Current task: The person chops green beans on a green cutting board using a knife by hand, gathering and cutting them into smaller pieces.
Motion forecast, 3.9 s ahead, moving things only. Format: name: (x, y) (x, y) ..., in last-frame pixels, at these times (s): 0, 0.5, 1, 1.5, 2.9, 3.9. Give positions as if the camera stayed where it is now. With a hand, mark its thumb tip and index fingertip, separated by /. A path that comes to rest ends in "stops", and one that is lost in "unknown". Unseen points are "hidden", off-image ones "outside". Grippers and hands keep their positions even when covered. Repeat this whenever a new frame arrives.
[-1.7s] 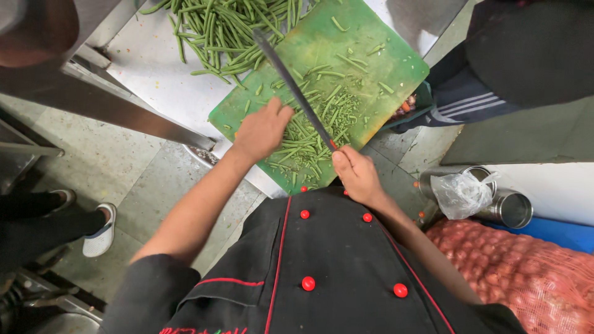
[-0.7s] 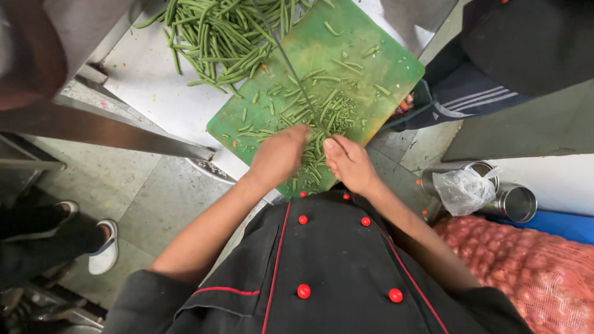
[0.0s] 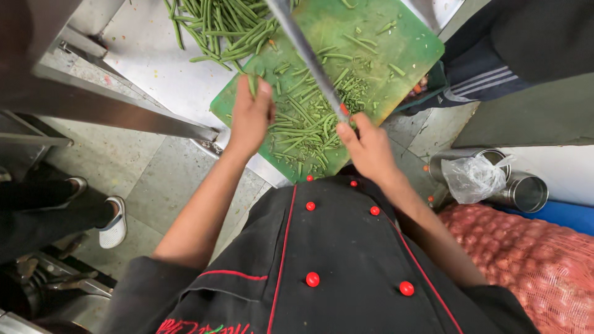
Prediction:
long knife with red mark: (320, 76) (323, 72) (318, 83) (310, 90) hidden (316, 85)
small bunch of green beans: (252, 85) (284, 111) (315, 136) (295, 124) (309, 133) hidden
left hand: (271, 90)/(272, 88) (293, 133)/(295, 127) (311, 141)/(315, 126) (305, 128)/(305, 122) (314, 137)/(307, 133) (298, 122)/(285, 113)
right hand: (339, 127)/(351, 128) (342, 121)/(346, 132) (335, 131)/(335, 145) (333, 133)/(335, 149) (336, 130)/(333, 148) (346, 119)/(349, 126)

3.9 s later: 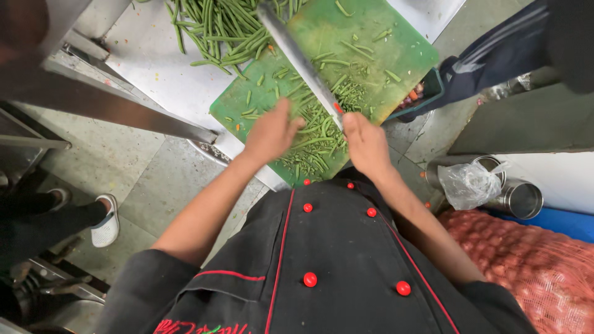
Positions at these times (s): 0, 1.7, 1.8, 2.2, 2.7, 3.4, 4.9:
long knife with red mark: (314, 83) (307, 69) (305, 61) (331, 61) (321, 57) (261, 108) hidden
left hand: (296, 121)/(284, 112) outside outside (319, 141)/(321, 132) (322, 123)/(323, 115) (281, 122)/(288, 119) (315, 135)/(313, 136)
right hand: (345, 118)/(347, 124) (344, 111)/(341, 129) (344, 96)/(342, 115) (337, 105)/(349, 109) (330, 112)/(328, 126) (293, 148)/(310, 136) (330, 114)/(331, 132)

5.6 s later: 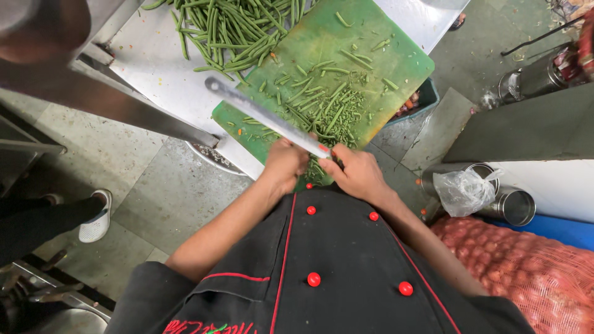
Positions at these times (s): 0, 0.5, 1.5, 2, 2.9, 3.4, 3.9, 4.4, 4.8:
long knife with red mark: (285, 128) (336, 87) (329, 83) (325, 82) (283, 119) (325, 89) (322, 94) (324, 91) (322, 85)
handful of green beans: (306, 167) (309, 159) (316, 142) (305, 122) (296, 136) (287, 138) (289, 132) (292, 125) (310, 143)
left hand: (312, 141)/(312, 141) (298, 115)/(306, 105) (320, 151)/(321, 144) (324, 126)/(321, 137) (297, 109)/(305, 118) (280, 142)/(287, 130) (292, 138)/(288, 131) (297, 126)/(294, 122) (312, 148)/(312, 137)
right hand: (321, 163)/(336, 158) (350, 143)/(357, 144) (340, 130)/(338, 151) (342, 131)/(343, 150) (322, 161)/(331, 159) (352, 125)/(349, 139) (349, 128)/(336, 144) (345, 128)/(333, 145) (329, 132)/(325, 152)

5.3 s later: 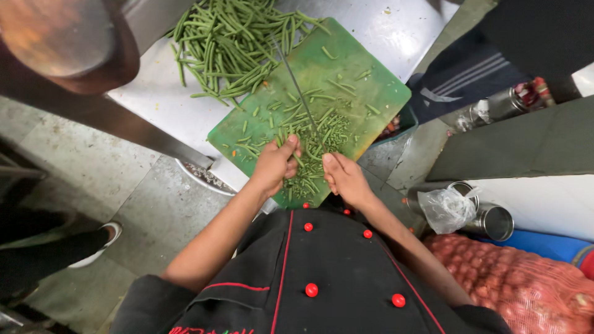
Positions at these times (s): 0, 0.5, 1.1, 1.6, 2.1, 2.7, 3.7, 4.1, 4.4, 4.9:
long knife with red mark: (304, 104) (276, 143) (315, 98) (295, 103) (336, 100) (316, 102) (325, 72) (325, 48) (321, 59) (324, 70)
handful of green beans: (287, 148) (298, 183) (263, 155) (287, 155) (304, 138) (300, 138) (275, 173) (273, 177) (277, 165) (315, 137)
left hand: (295, 139)/(297, 150) (303, 160)/(305, 161) (278, 149)/(279, 151) (294, 150)/(294, 146) (316, 138)/(312, 132) (312, 135)/(310, 137) (282, 163)/(291, 167) (278, 169)/(286, 172) (285, 155)/(293, 158) (327, 127)/(327, 125)
right hand: (327, 157)/(328, 174) (309, 178)/(322, 178) (333, 137)/(346, 129) (327, 144)/(330, 134) (334, 139)/(340, 142) (342, 135)/(347, 152) (342, 109)/(352, 103) (346, 83)/(352, 75) (344, 88)/(350, 78) (330, 133)/(337, 128)

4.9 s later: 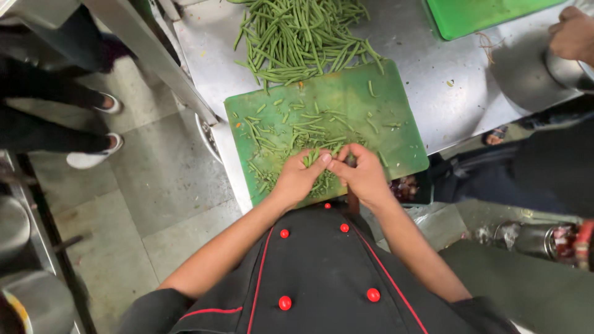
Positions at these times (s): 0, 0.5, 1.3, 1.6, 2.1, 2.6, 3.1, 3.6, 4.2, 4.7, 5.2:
long knife with red mark: (361, 99) (356, 114) (341, 127) (370, 92) (360, 100) (336, 107) (347, 104) (331, 115) (337, 111) (383, 97) (385, 87)
handful of green beans: (314, 158) (334, 165) (337, 158) (329, 146) (350, 145) (350, 148) (330, 135) (340, 150) (340, 149) hidden hidden
left hand: (329, 155)/(332, 152) (342, 165)/(336, 158) (332, 147)/(340, 149) (348, 140)/(347, 143) (363, 143)/(361, 136) (352, 153)/(352, 142) (349, 133)/(352, 136) (354, 138)/(358, 142) (354, 131)/(357, 136) (298, 14)/(296, 29) (302, 149)/(295, 142)
right hand: (330, 161)/(339, 161) (356, 155)/(361, 169) (381, 153)/(387, 149) (395, 122)/(401, 110) (362, 151)/(369, 148) (360, 152)/(360, 161) (369, 143)/(376, 157) (362, 146)/(373, 139) (368, 142)/(378, 141) (406, 129)/(403, 143) (396, 126)/(408, 121)

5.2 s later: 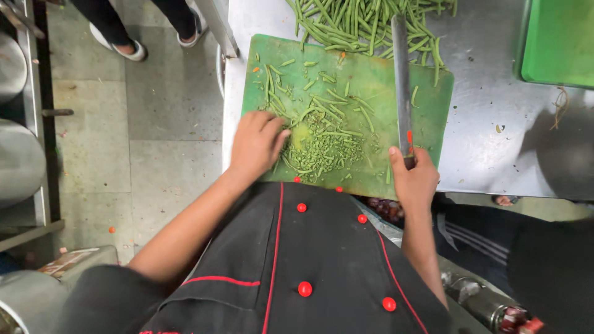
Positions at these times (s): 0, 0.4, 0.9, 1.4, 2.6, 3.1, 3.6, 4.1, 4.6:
long knife with red mark: (405, 104) (369, 106) (371, 105) (341, 107) (366, 100) (356, 96) (313, 88) (320, 88) (348, 100)
few green beans: hidden (314, 124) (335, 138) (316, 147) (332, 101) (332, 138) (318, 135) (321, 145) hidden
left hand: (284, 132)/(280, 120) (304, 127)/(302, 121) (322, 145)/(322, 136) (332, 149)/(328, 150) (339, 104)/(331, 106) (331, 141)/(321, 149) (320, 144)/(317, 140) (327, 126)/(329, 134) (327, 94)/(327, 83)
right hand: (393, 151)/(408, 151) (366, 155)/(377, 156) (362, 143)/(360, 154) (350, 154)/(347, 169) (369, 150)/(364, 163) (346, 139)/(342, 155) (332, 134)/(328, 150) (332, 152)/(344, 151) (367, 144)/(365, 150)

